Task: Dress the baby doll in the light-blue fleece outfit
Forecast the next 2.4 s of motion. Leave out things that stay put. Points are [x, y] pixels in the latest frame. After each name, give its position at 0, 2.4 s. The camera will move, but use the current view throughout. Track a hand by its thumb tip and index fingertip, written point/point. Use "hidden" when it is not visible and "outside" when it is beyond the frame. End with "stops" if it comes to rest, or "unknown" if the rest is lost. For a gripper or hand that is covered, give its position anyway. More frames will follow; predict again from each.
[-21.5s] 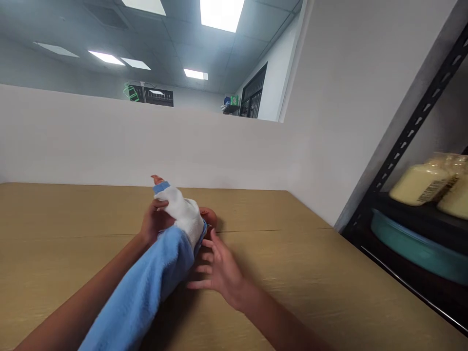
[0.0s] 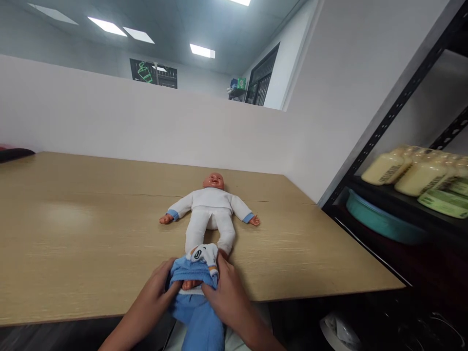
light-blue fleece elephant overalls: [197, 292] [198, 258]
left hand: [184, 276]/[187, 265] [176, 218]/[178, 226]
right hand: [206, 285]/[203, 260] [218, 227]/[207, 226]

